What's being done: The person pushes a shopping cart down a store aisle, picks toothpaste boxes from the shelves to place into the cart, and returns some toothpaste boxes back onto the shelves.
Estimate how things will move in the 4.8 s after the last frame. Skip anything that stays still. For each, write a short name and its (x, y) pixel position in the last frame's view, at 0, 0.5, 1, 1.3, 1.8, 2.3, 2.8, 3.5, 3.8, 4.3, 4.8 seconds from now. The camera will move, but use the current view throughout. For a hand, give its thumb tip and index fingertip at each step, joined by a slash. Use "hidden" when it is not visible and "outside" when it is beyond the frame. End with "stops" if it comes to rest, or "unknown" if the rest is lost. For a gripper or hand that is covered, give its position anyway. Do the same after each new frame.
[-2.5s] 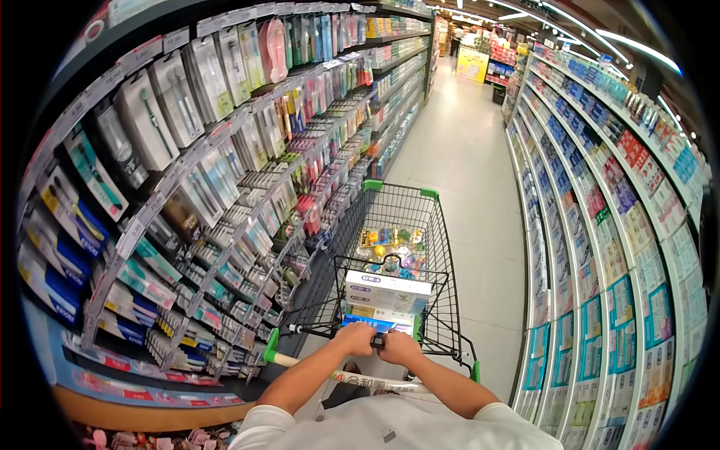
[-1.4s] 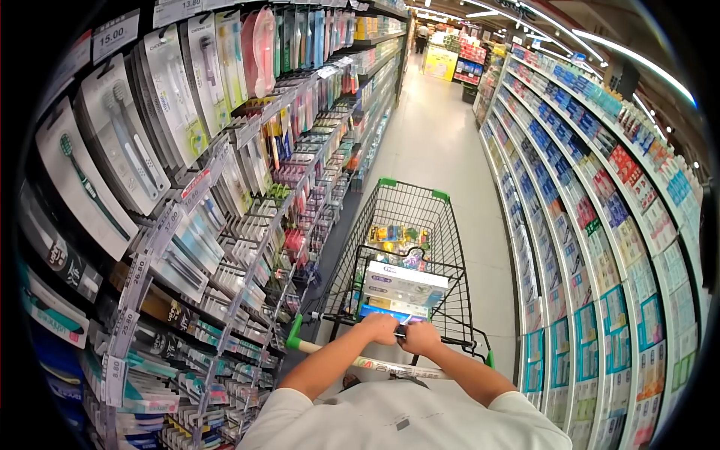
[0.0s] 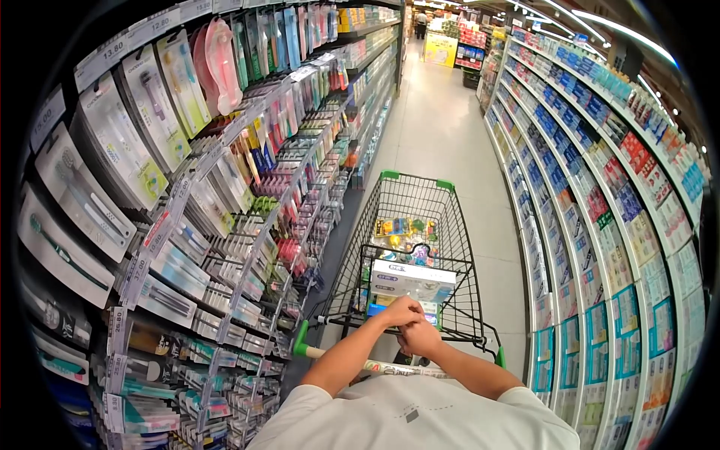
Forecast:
black wire shopping cart: (409, 256) (415, 250) (415, 248) (416, 247) (416, 244) (422, 225) (422, 201) (411, 159) (416, 148) (431, 131) (432, 119)
left hand: (420, 319)/(421, 317) (421, 310)/(424, 309) (419, 309)/(425, 309) (420, 308)/(424, 309) (416, 303)/(418, 303) (406, 276)/(392, 285) (410, 250)/(398, 258) (410, 192)/(402, 198) (413, 176)/(405, 182) (419, 158)/(414, 163) (420, 139)/(416, 143)
right hand: (401, 339)/(403, 329) (405, 334)/(408, 324) (407, 332)/(410, 324) (407, 329)/(410, 321) (406, 326)/(410, 320) (410, 293)/(413, 288) (442, 272)/(445, 265) (439, 208)/(444, 203) (441, 194)/(446, 188) (447, 169)/(450, 166) (445, 151)/(447, 149)

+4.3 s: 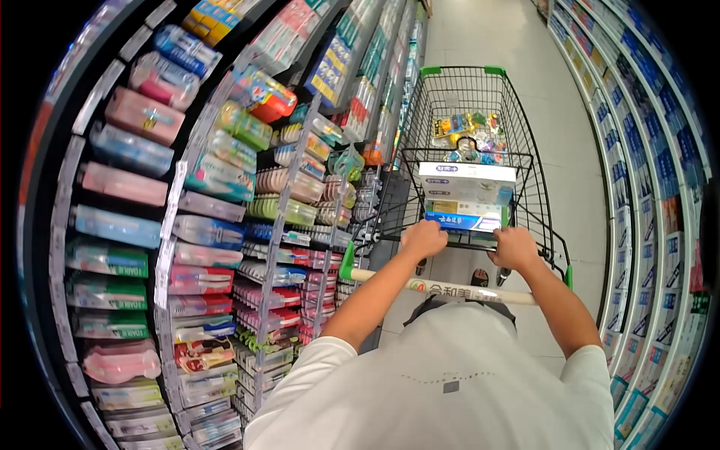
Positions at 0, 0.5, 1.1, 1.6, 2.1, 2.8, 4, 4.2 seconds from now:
black wire shopping cart: (465, 157) (468, 110) (456, 65) (455, 45) (458, 27) (444, 11) outside outside
left hand: (441, 234)/(436, 234) (447, 175)/(441, 179) (449, 109)/(442, 116) (451, 81)/(444, 88) (451, 57)/(446, 63) (442, 33)/(439, 40) (438, 10)/(434, 16) (437, 7)/(433, 12)
right hand: (491, 255)/(500, 241) (495, 196)/(501, 186) (489, 126)/(495, 119) (488, 94)/(494, 88) (485, 66)/(490, 62) (474, 40)/(478, 38) (463, 14)/(466, 13) (461, 11)/(465, 10)

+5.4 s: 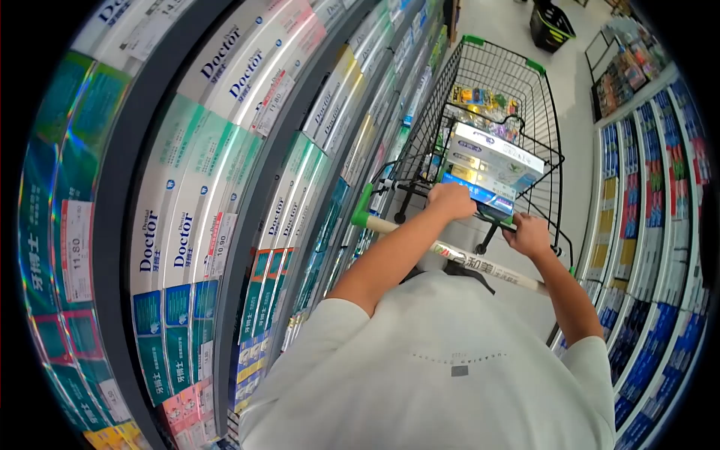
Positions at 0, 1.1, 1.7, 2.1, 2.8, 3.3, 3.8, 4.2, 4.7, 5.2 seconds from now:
black wire shopping cart: (489, 133) (502, 134) (504, 136) (501, 140) (491, 139) (484, 139) (484, 139) (484, 138) (491, 138) (507, 140)
white and green Doctor toothpaste box: (307, 202) (307, 202) (307, 202) (307, 202) (307, 202) (286, 178) (286, 172) (288, 171) (361, 186) (437, 199)
left hand: (468, 204)/(458, 202) (410, 165)/(407, 168) (326, 203)/(321, 201) (289, 212)/(272, 201) (294, 218)/(273, 207) (291, 213)/(262, 207) (284, 220)/(262, 210) (284, 222)/(265, 206) (332, 232)/(331, 209) (415, 214)/(429, 200)
right hand: (507, 232)/(517, 225) (473, 229)/(479, 218) stops

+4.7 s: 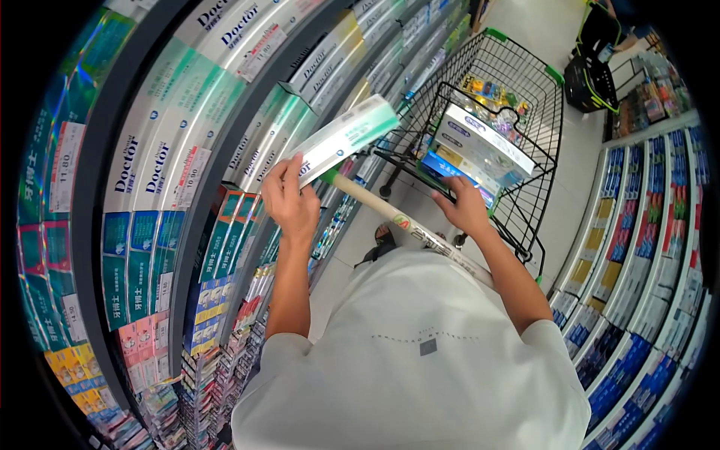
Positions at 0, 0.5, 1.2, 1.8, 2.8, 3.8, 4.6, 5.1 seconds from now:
black wire shopping cart: (484, 121) (499, 125) (499, 125) (499, 125) (483, 137) (456, 215) (408, 255) (393, 298)
white and green Doctor toothpaste box: (335, 141) (407, 165) (447, 167) (473, 163) (398, 348) stops
left hand: (297, 179)/(297, 155) (379, 172)/(394, 159) (423, 165)/(414, 132) (452, 156)/(447, 141) (450, 238)/(434, 217) (395, 288)/(396, 276) (379, 346)/(379, 336) (370, 370)/(374, 363)
right hand: (438, 196)/(449, 186) (480, 169)/(465, 163) (527, 175)/(496, 177) (492, 196)/(500, 191) (462, 219)/(470, 222) (422, 284)/(430, 286) (393, 336)/(398, 334) (386, 359)/(387, 359)

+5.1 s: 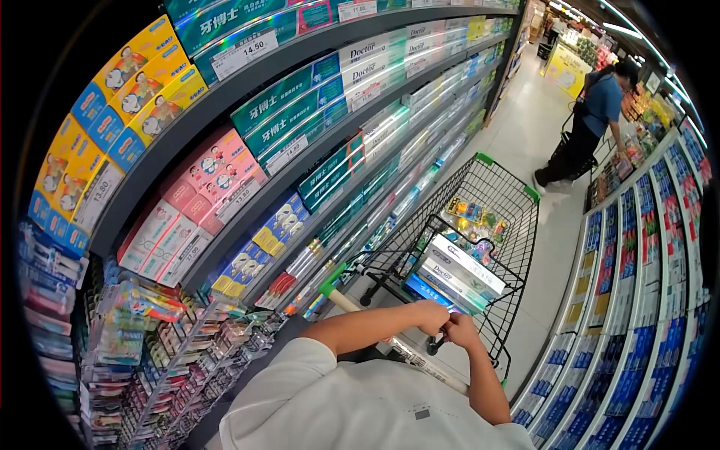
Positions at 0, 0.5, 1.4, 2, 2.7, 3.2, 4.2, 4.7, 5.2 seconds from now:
black wire shopping cart: (464, 242) (451, 267) (435, 310) (448, 350) (425, 359) (410, 360) (398, 359) (406, 359) (400, 364)
left hand: (432, 330)/(434, 327) (426, 363)/(426, 358) (403, 402)/(407, 397) (410, 427)/(413, 421) (385, 435)/(390, 428) (373, 435)/(377, 426) (367, 438)/(364, 428) (376, 440)/(371, 431) (372, 441)/(367, 431)
right hand: (445, 322)/(444, 326) (438, 353)/(437, 353) (427, 380)/(429, 382) (430, 406)/(433, 406) (407, 417)/(411, 417) (391, 416)/(397, 416) (376, 405)/(383, 405) (384, 408)/(390, 406) (377, 409)/(385, 406)

